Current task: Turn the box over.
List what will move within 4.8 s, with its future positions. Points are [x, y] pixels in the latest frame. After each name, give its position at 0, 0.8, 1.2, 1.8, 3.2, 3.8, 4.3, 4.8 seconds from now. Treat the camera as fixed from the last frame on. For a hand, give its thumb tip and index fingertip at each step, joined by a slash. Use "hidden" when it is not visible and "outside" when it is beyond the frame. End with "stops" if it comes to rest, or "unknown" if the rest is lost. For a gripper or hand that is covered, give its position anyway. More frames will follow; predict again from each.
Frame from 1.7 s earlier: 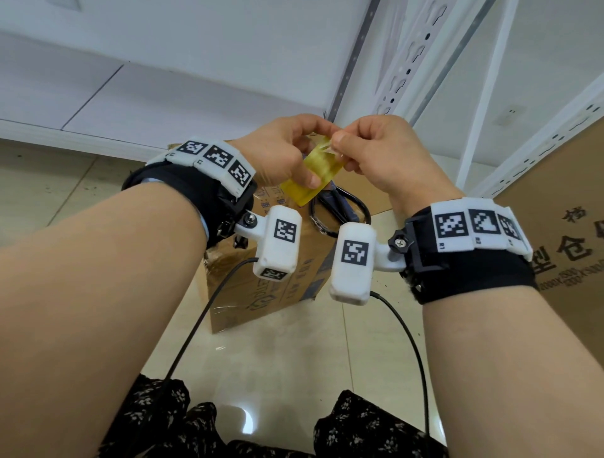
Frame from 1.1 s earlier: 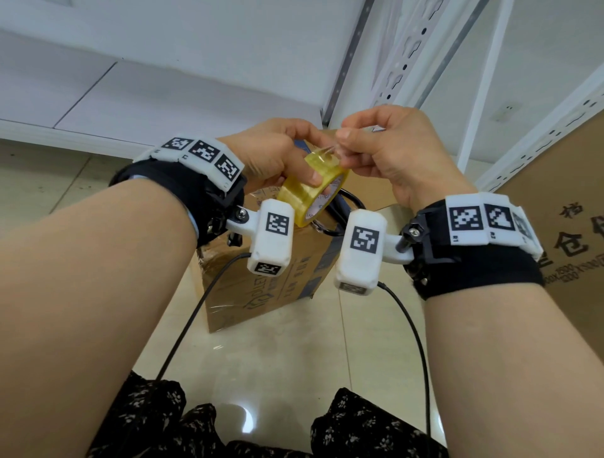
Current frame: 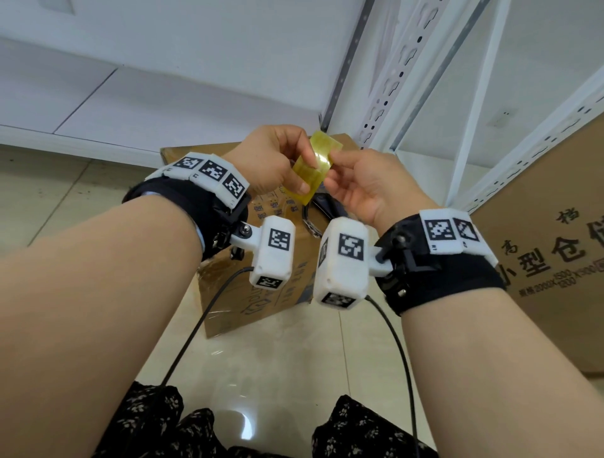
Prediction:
roll of yellowish clear tape: [313, 168] [296, 176] [293, 181] [301, 184] [310, 157] [346, 158] [398, 281] [355, 347]
black-handled scissors: [323, 210] [323, 210] [323, 210] [323, 210] [323, 210] [323, 210] [323, 210] [342, 218]
left hand: [306, 196]/[311, 168] [300, 193]/[305, 164] [300, 189]/[306, 159] [307, 198]/[323, 170] [314, 180]/[330, 127] [345, 180]/[346, 116] [339, 203]/[369, 186] [323, 210]/[351, 199]
right hand: [331, 156]/[335, 155] [335, 144]/[329, 149] [333, 145]/[325, 148] [330, 145]/[327, 137] [326, 143]/[336, 148] [352, 155]/[361, 153] [397, 289]/[391, 288] [369, 310]/[368, 313]

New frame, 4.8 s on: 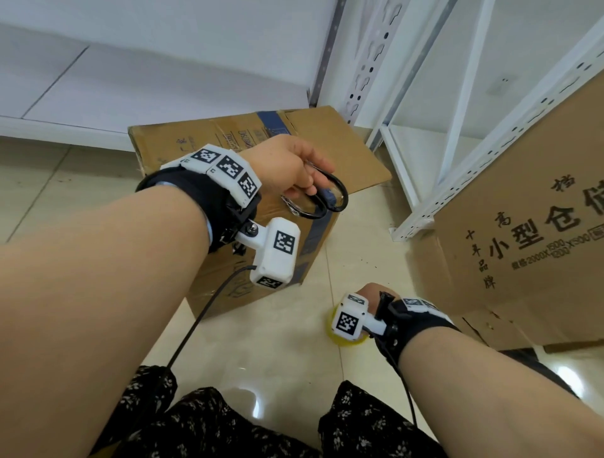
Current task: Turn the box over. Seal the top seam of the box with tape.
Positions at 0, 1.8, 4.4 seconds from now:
roll of yellowish clear tape: [344, 326] [326, 329] [326, 329]
black-handled scissors: [315, 192] [347, 298] [330, 335]
left hand: [300, 185]/[329, 172] [196, 167]/[177, 150] [166, 206]/[166, 209]
right hand: [358, 288]/[358, 292] [353, 309]/[349, 311] [188, 206]/[207, 170]

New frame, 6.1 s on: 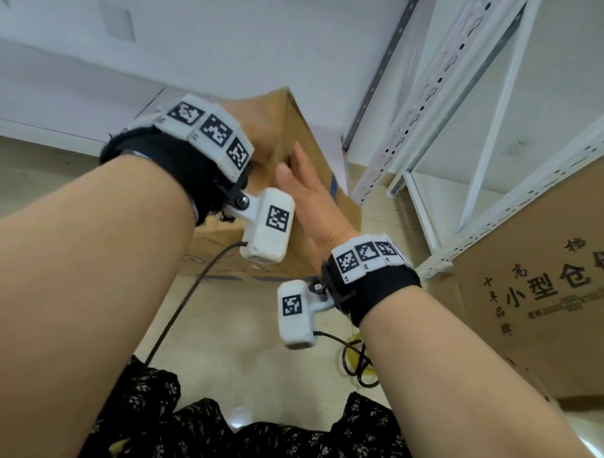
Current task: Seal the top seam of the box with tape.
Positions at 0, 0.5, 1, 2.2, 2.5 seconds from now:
cardboard box with blue stripe: [278, 194] [254, 227] [245, 229] [264, 240] [265, 240]
right hand: [275, 167]/[293, 149] [295, 247]/[313, 231] [307, 244]/[311, 252] [300, 235]/[305, 252] [306, 233]/[311, 240]

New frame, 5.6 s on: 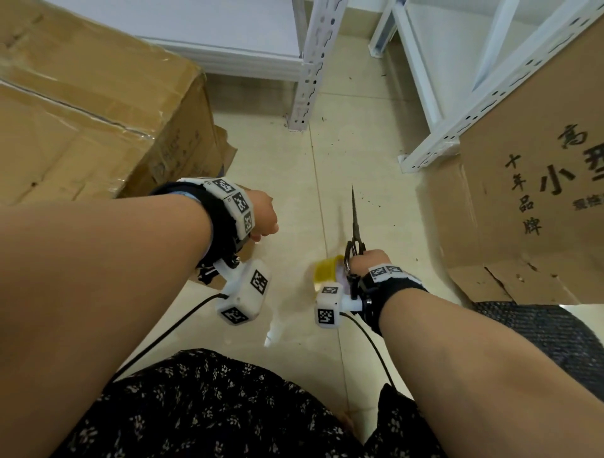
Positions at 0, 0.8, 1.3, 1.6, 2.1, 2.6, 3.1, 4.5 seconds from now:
roll of yellowish clear tape: [329, 275] [295, 220] [300, 207] [302, 182] [292, 142] [304, 148] [261, 129] [265, 138]
black-handled scissors: [356, 241] [334, 250] [319, 263] [322, 280] stops
left hand: [275, 226]/[270, 223] [292, 213]/[301, 189] [297, 189]/[296, 172] [297, 163]/[293, 144] [276, 98]/[287, 100] [321, 58]/[299, 63] [256, 31]/[241, 39] [174, 38]/[165, 44]
right hand: [353, 263]/[356, 261] [331, 276]/[344, 270] [324, 272]/[327, 270] [347, 141]/[325, 172] [315, 112]/[317, 108] [308, 14]/[301, 13] outside/[276, 13] [207, 55]/[211, 69]

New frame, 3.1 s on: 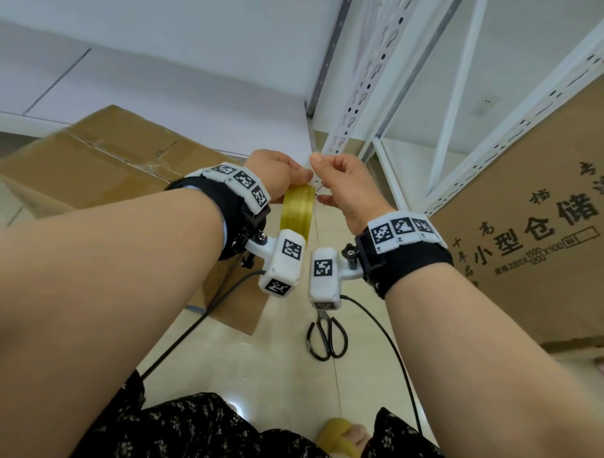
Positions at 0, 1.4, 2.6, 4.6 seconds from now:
roll of yellowish clear tape: [297, 212] [297, 217] [295, 228] [303, 244]
left hand: [315, 173]/[306, 175] [270, 169]/[266, 171] [269, 171]/[263, 172] [213, 207]/[207, 210]
right hand: [313, 155]/[321, 164] [283, 176]/[284, 183] [272, 188]/[275, 193] [253, 225]/[287, 231]

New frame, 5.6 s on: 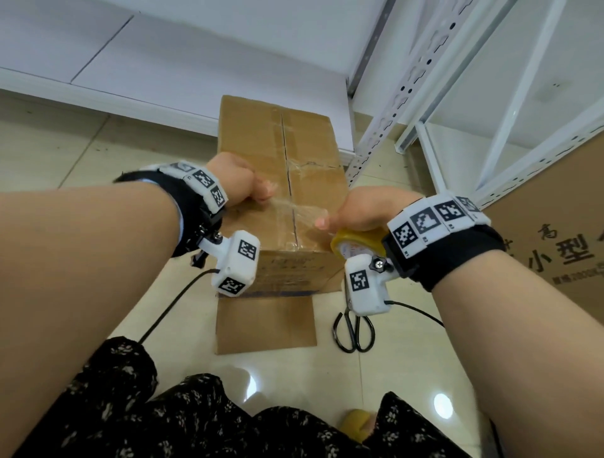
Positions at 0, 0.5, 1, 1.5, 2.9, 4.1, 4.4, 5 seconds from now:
roll of yellowish clear tape: [361, 246] [325, 236] [321, 251] [330, 241] [320, 256] [327, 256] [328, 255] [308, 261]
left hand: [278, 189]/[263, 191] [222, 157]/[217, 164] [191, 220]/[188, 219] [177, 236]/[180, 238] [183, 247]/[187, 250] [196, 243]/[190, 260] [207, 212]/[212, 247] [219, 216]/[208, 227]
right hand: [313, 224]/[341, 232] [278, 202]/[290, 216] [254, 240]/[283, 246] [264, 232]/[286, 233] [268, 237]/[291, 250] [273, 241]/[306, 237] [275, 240]/[307, 236] [257, 243]/[284, 249]

